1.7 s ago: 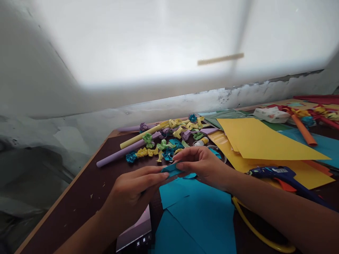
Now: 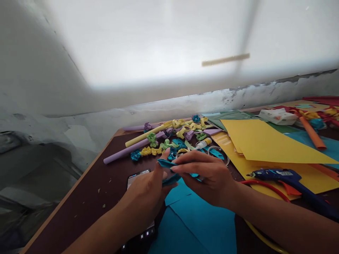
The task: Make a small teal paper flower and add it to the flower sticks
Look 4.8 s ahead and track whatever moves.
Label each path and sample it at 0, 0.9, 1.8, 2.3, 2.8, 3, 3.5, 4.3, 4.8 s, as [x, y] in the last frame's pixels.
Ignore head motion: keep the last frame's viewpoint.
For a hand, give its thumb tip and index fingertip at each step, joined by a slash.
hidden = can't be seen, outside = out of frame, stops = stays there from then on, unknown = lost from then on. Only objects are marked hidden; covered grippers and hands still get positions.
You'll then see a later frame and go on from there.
folded teal paper petals: [168, 168] [174, 179] [172, 166] [171, 165] [157, 157] [151, 154] [159, 162] [161, 163] [164, 163]
left hand: [173, 183]/[176, 154] [169, 180]/[176, 184] [165, 170]/[165, 164] [164, 168]/[164, 163] [151, 161]/[153, 159] [146, 157]/[149, 157] [151, 164]/[157, 161] [154, 162]/[155, 170] [156, 163]/[151, 170]
right hand: [182, 175]/[172, 172] [176, 191]/[163, 175] [179, 171]/[176, 162] [179, 166]/[178, 162] [176, 139]/[174, 135] [175, 136]/[176, 131] [176, 143]/[178, 137] [162, 166]/[162, 161] [162, 168]/[158, 155]

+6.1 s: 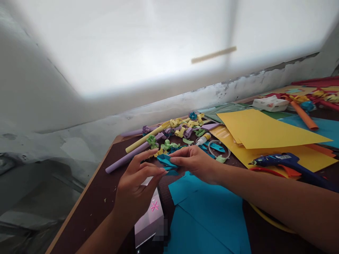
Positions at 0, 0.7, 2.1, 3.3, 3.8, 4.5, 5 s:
folded teal paper petals: [167, 163] [169, 168] [163, 165] [167, 169] [165, 180] [164, 178] [159, 177]
left hand: [162, 171]/[165, 175] [162, 165]/[159, 164] [160, 163]/[160, 161] [165, 171]/[163, 164] [147, 203]/[147, 164] [161, 180]/[158, 176] [157, 183]/[155, 177]
right hand: [168, 160]/[165, 161] [167, 178]/[157, 162] [168, 163]/[171, 159] [170, 171]/[175, 168] [170, 182]/[159, 174] [169, 183]/[163, 183] [161, 182]/[161, 181]

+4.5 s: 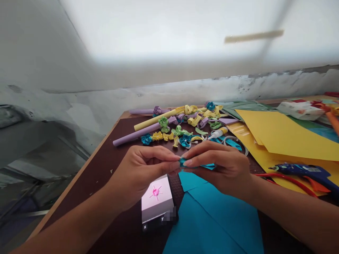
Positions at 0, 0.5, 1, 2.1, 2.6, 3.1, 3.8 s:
folded teal paper petals: [186, 164] [179, 161] [176, 160] [180, 165] [185, 164] [176, 158] [178, 161]
left hand: [183, 165]/[181, 160] [175, 166]/[175, 160] [175, 163]/[175, 156] [174, 171]/[177, 167] [174, 171]/[177, 166] [170, 158]/[173, 153] [170, 174]/[170, 160]
right hand: [190, 170]/[187, 168] [179, 167]/[182, 166] [180, 163]/[178, 164] [183, 168]/[177, 165] [184, 170]/[179, 161] [188, 163]/[179, 156] [188, 158]/[182, 148]

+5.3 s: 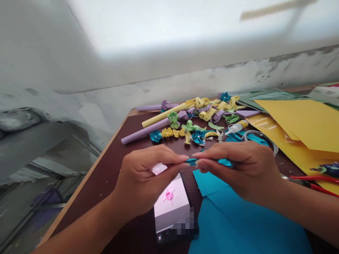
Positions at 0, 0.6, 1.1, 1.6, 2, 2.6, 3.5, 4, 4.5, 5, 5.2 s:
folded teal paper petals: [195, 162] [198, 159] [196, 161] [196, 161] [193, 161] [195, 155] [198, 157] [192, 156] [197, 163] [194, 162] [194, 158]
left hand: [187, 168]/[190, 163] [184, 164]/[190, 161] [185, 166]/[189, 161] [182, 163]/[183, 165] [180, 165]/[168, 176] [180, 163]/[177, 160] [182, 164]/[193, 160] [185, 162]/[186, 154] [186, 163]/[188, 157] [187, 165]/[190, 158] [187, 162]/[188, 155]
right hand: [199, 162]/[196, 158] [194, 163]/[191, 157] [195, 163]/[192, 161] [195, 164]/[191, 160] [194, 165]/[192, 160] [199, 158]/[196, 154] [191, 163]/[188, 157] [195, 165]/[190, 153] [208, 169]/[197, 162] [204, 160]/[198, 162] [199, 162]/[197, 159]

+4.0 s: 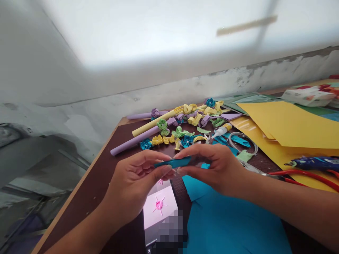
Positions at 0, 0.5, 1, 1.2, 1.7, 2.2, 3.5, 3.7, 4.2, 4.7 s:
folded teal paper petals: [177, 163] [182, 169] [179, 169] [179, 165] [180, 165] [179, 165] [179, 168] [181, 171] [188, 184] [174, 163]
right hand: [180, 171]/[175, 160] [190, 175]/[181, 169] [187, 166]/[183, 169] [183, 169]/[183, 165] [185, 173]/[180, 165] [194, 167]/[176, 163] [185, 172]/[180, 170] [185, 176]/[180, 173] [192, 190]/[182, 185] [237, 133]/[231, 134]

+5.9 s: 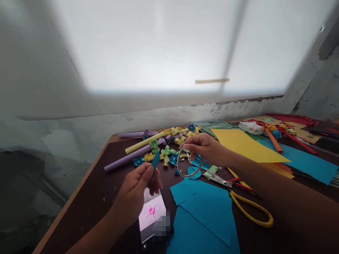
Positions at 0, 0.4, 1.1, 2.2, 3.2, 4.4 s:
folded teal paper petals: [155, 162] [156, 161] [154, 161] [153, 159] [167, 167] [166, 167]
thin roll of tape: [190, 162] [169, 167] [162, 162] [163, 171] [180, 183] [179, 179]
left hand: [155, 165]/[158, 176] [156, 166]/[161, 175] [155, 165]/[157, 176] [153, 163]/[157, 173] [167, 175]/[173, 180] [166, 171]/[171, 185]
right hand: [183, 148]/[180, 151] [170, 169]/[163, 165] [165, 202]/[166, 206] [174, 174]/[164, 176] [165, 178]/[172, 178] [166, 176]/[167, 175]

